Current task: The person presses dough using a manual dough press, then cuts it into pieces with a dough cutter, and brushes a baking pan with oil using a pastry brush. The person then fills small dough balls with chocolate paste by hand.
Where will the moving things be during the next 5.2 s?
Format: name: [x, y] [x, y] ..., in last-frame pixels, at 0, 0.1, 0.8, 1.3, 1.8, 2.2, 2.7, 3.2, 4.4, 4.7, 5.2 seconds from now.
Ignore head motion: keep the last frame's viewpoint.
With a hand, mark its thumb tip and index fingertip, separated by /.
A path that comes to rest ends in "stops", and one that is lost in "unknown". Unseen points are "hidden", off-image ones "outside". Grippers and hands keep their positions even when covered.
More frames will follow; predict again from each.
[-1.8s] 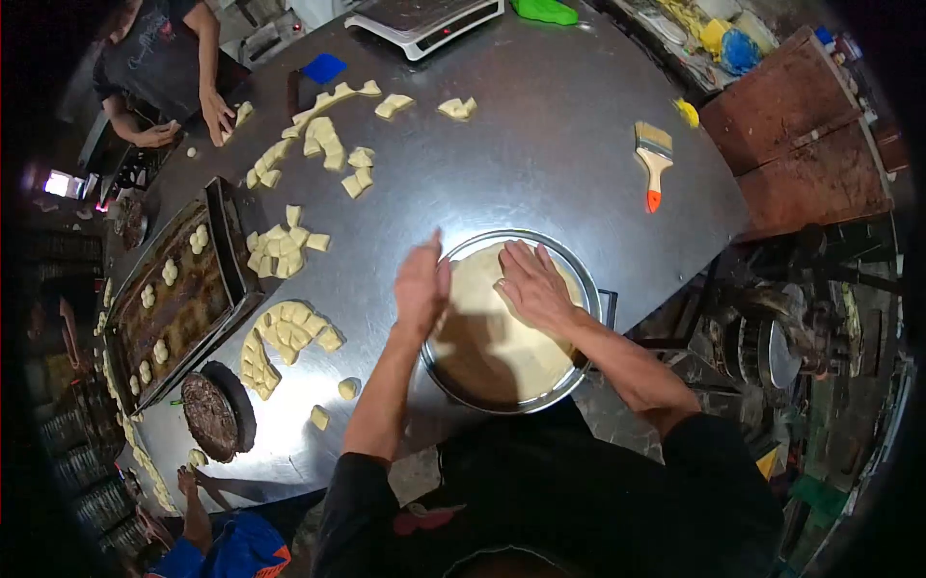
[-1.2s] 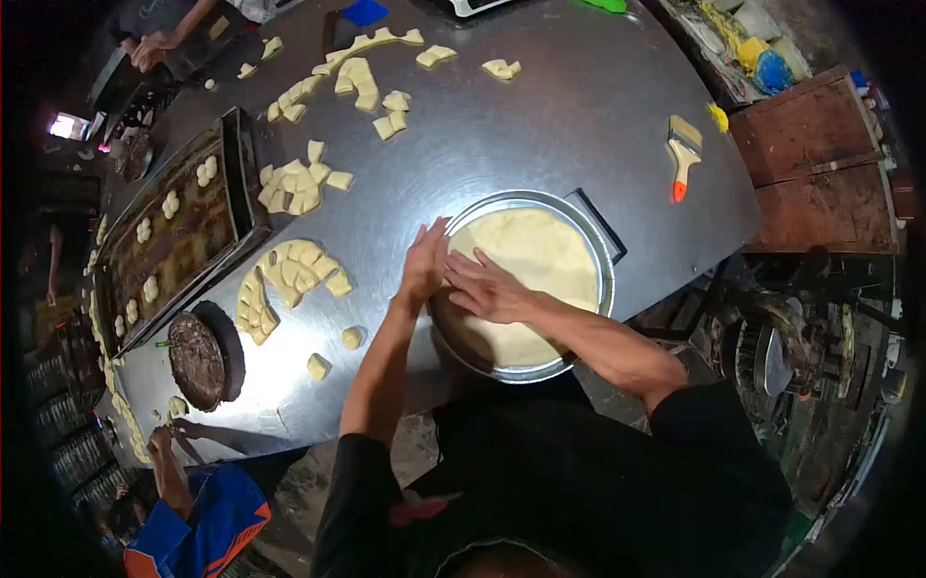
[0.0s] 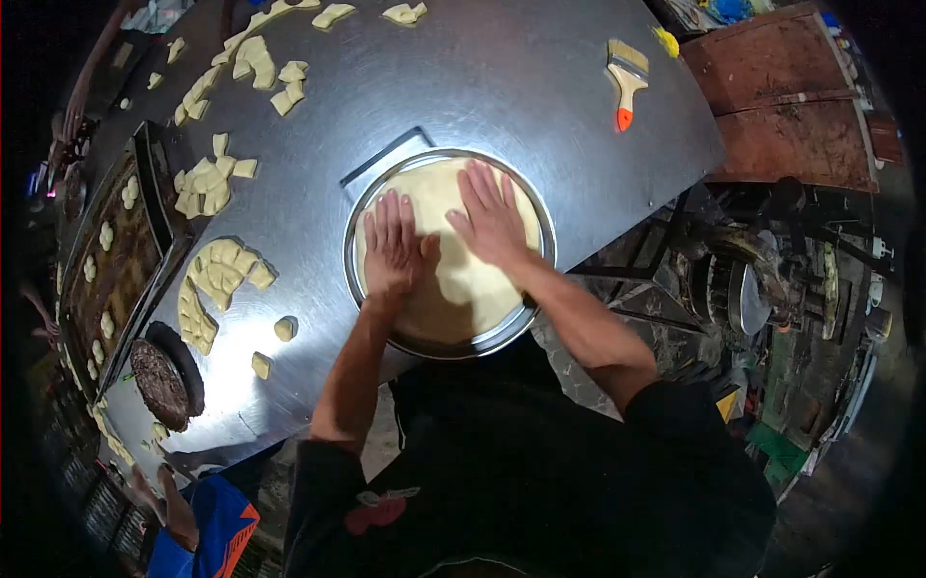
round metal pan with handle: [450, 253] [449, 254] [473, 248] [464, 241] [474, 224] [467, 231] [460, 254] [457, 238] [465, 245] [463, 252] [465, 243]
large round dough sheet: [450, 253] [449, 254] [473, 250] [462, 242] [470, 226] [465, 234] [458, 255] [455, 241] [463, 248] [461, 253] [464, 243]
left hand: [432, 241]/[413, 200] [419, 248]/[400, 212] [454, 215]/[443, 174] [449, 222]/[427, 180] [371, 213]/[368, 201] [374, 198]/[377, 173] [363, 278]/[346, 253] [386, 160]/[382, 135] [446, 217]/[427, 172] [441, 225]/[433, 184] [445, 203]/[438, 168]
right hand: [452, 215]/[475, 169] [453, 218]/[469, 170] [479, 201]/[490, 169] [472, 186]/[475, 155] [416, 198]/[421, 157] [397, 235]/[391, 193] [435, 218]/[435, 175] [458, 202]/[466, 162] [477, 214]/[482, 173] [473, 225]/[496, 184] [481, 204]/[495, 169]

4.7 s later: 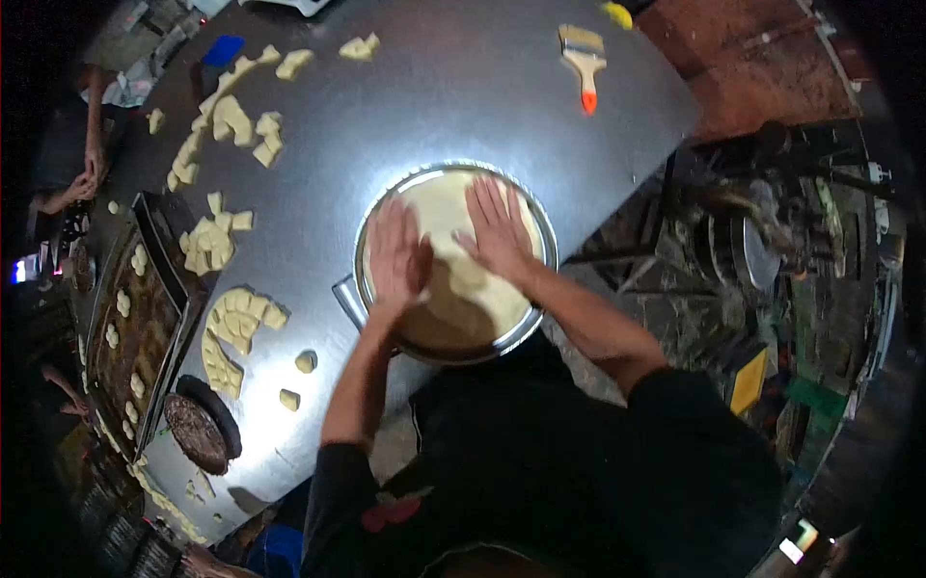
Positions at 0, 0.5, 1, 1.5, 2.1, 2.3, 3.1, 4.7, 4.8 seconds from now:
round metal pan with handle: [456, 262] [458, 252] [458, 247] [461, 255] [451, 237] [454, 239] [602, 304] [688, 252] [688, 252]
large round dough sheet: [454, 263] [455, 253] [455, 252] [459, 258] [457, 238] [464, 237] [612, 313] hidden hidden
long metal press lever: [839, 176] [839, 176] [839, 176] [839, 176] [839, 176] [839, 176] hidden [893, 280] [859, 383]
left hand: [430, 241]/[413, 204] [430, 220]/[416, 188] [364, 205]/[355, 185] [364, 261]/[347, 239] [433, 207]/[422, 175] [498, 235]/[499, 198] [559, 331]/[560, 307] [889, 353]/[894, 342] [858, 404]/[862, 395]
right hand: [461, 235]/[475, 192] [464, 213]/[471, 178] [397, 280]/[384, 236] [460, 225]/[457, 186] [446, 174]/[448, 160] [518, 138]/[517, 132] [622, 374]/[616, 367] [892, 391]/[897, 393] [860, 427]/[868, 423]

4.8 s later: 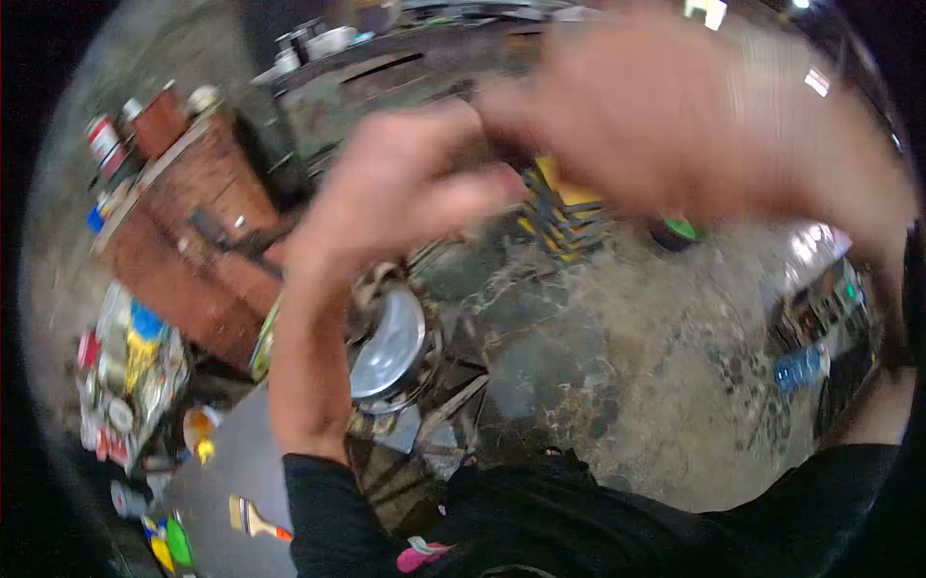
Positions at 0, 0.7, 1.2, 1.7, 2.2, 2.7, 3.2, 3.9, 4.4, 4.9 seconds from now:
round metal pan with handle: [405, 387] [405, 387] [405, 387] [405, 387] [405, 387] [405, 387] [405, 387] [482, 392] [468, 549] outside
large round dough sheet: hidden hidden hidden hidden hidden hidden hidden [482, 392] [470, 552] hidden
long metal press lever: [485, 123] [456, 357] [482, 369] [453, 367] [446, 356] hidden hidden [235, 191] hidden hidden
left hand: [489, 207]/[473, 183] [570, 383]/[564, 383] [444, 277]/[421, 252] [572, 387]/[566, 388] [562, 389]/[558, 386] unknown
right hand: [551, 172]/[537, 123] [593, 408]/[590, 388] [602, 408]/[604, 387] [598, 414]/[597, 394] [579, 409]/[577, 391] unknown

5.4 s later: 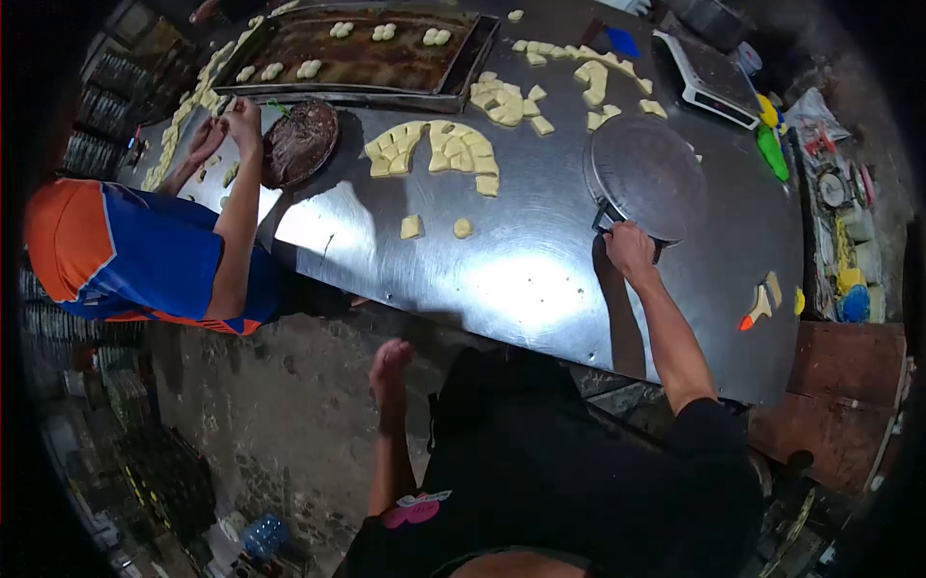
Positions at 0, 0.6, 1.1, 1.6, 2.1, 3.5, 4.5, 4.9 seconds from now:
small rounded dough piece: [463, 228] [466, 228] [437, 228] [444, 246] [429, 238] [492, 256] [416, 210] [416, 210]
small dough piece: [411, 227] [411, 227] [411, 227] [411, 227] [411, 227] [323, 266] [395, 224] [298, 154]
left hand: [392, 349]/[399, 342] [417, 236]/[419, 228] [430, 235]/[436, 220] [411, 253]/[413, 220] [412, 233]/[412, 222] [318, 258]/[324, 256] [376, 231]/[394, 220] [300, 255]/[299, 241]
right hand: [602, 234]/[614, 233] [467, 219]/[465, 216] [456, 227]/[453, 209] [454, 232]/[437, 216] [423, 224]/[416, 219] [482, 256]/[488, 241] [397, 215]/[400, 202] [302, 154]/[291, 141]

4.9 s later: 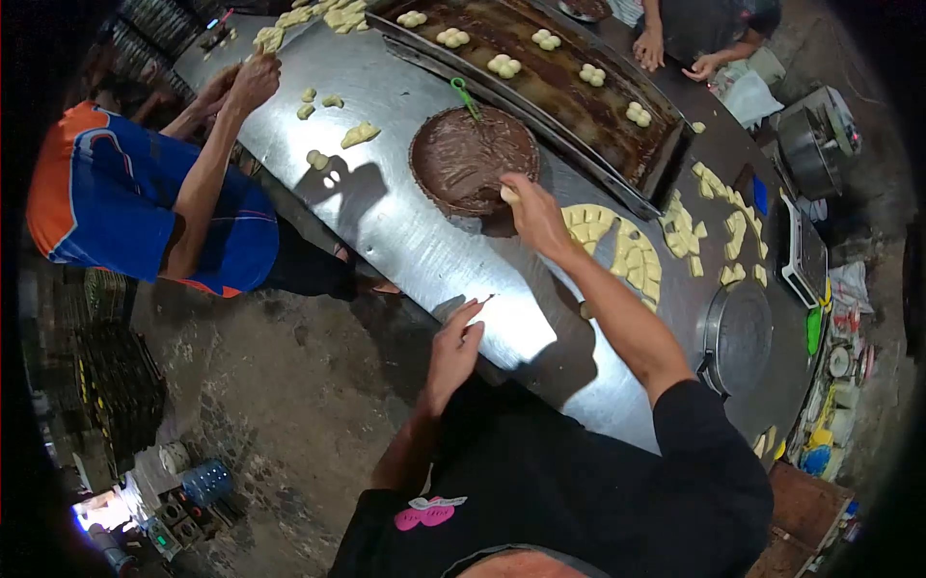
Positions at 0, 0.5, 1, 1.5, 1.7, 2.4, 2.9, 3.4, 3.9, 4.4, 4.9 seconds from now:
small dough piece: [509, 194] [490, 199] [485, 220] [563, 312] [581, 325] [572, 326] [575, 323] [611, 368] [597, 343] hidden hidden
small dough piece: [648, 310] [648, 310] [648, 310] [648, 310] [648, 310] [648, 310] [648, 310] [648, 310] [648, 310] [648, 310] [650, 334]
left hand: [481, 326]/[482, 306] [415, 306]/[417, 298] [461, 285]/[468, 273] [539, 319]/[542, 306] [566, 334]/[565, 320] [561, 332]/[568, 314] [571, 322]/[584, 313] [612, 369]/[625, 354] [599, 346]/[603, 336] [623, 321]/[616, 313] [650, 334]/[644, 325]
right hand: [518, 200]/[511, 175] [509, 196]/[490, 190] [492, 219]/[473, 210] [594, 311]/[583, 295] [597, 345]/[610, 310] [589, 334]/[590, 321] [589, 329]/[595, 320] [635, 371]/[641, 366] [615, 354]/[622, 349] [631, 408]/[631, 400] [619, 390]/[619, 390]

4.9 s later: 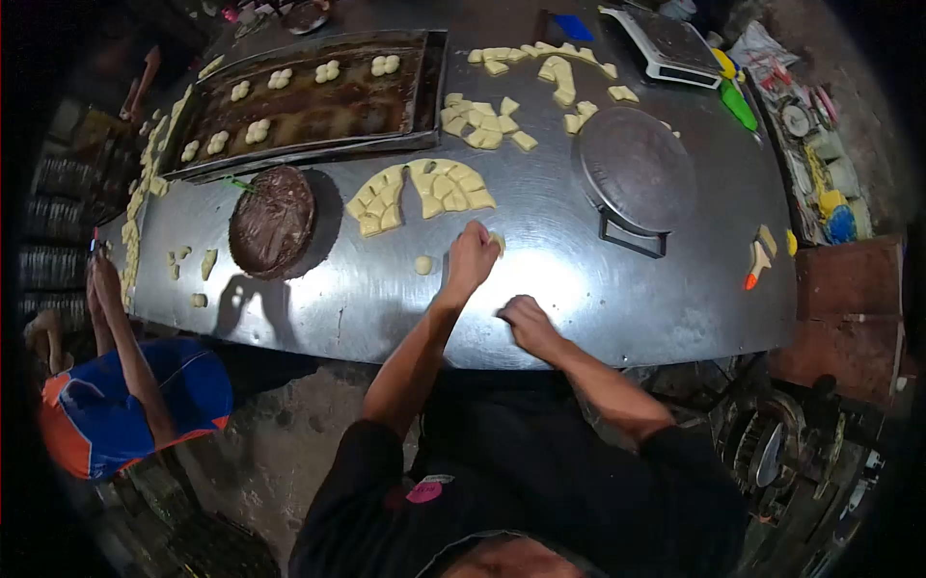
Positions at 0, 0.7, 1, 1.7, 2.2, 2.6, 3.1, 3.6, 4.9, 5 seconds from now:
small dough piece: [495, 243] [370, 326] [423, 298] [360, 268] [282, 250] [302, 277] [370, 302] [329, 299] hidden hidden
small dough piece: [370, 225] [370, 225] [370, 225] [370, 225] [370, 225] [370, 225] [370, 225] [370, 225] [410, 301] [410, 303]
left hand: [495, 243]/[484, 239] [365, 327]/[364, 320] [414, 294]/[419, 286] [373, 329]/[357, 306] [295, 330]/[296, 318] [293, 292]/[297, 283] [364, 301]/[364, 288] [324, 300]/[334, 281] [408, 319]/[406, 310] [399, 316]/[397, 308]
right hand: [507, 314]/[506, 315] [435, 271]/[431, 251] [426, 295]/[426, 279] [352, 281]/[354, 249] [290, 241]/[275, 244] [304, 270]/[293, 263] [373, 292]/[371, 282] [336, 304]/[329, 294] [494, 304]/[489, 301] [519, 279]/[518, 276]

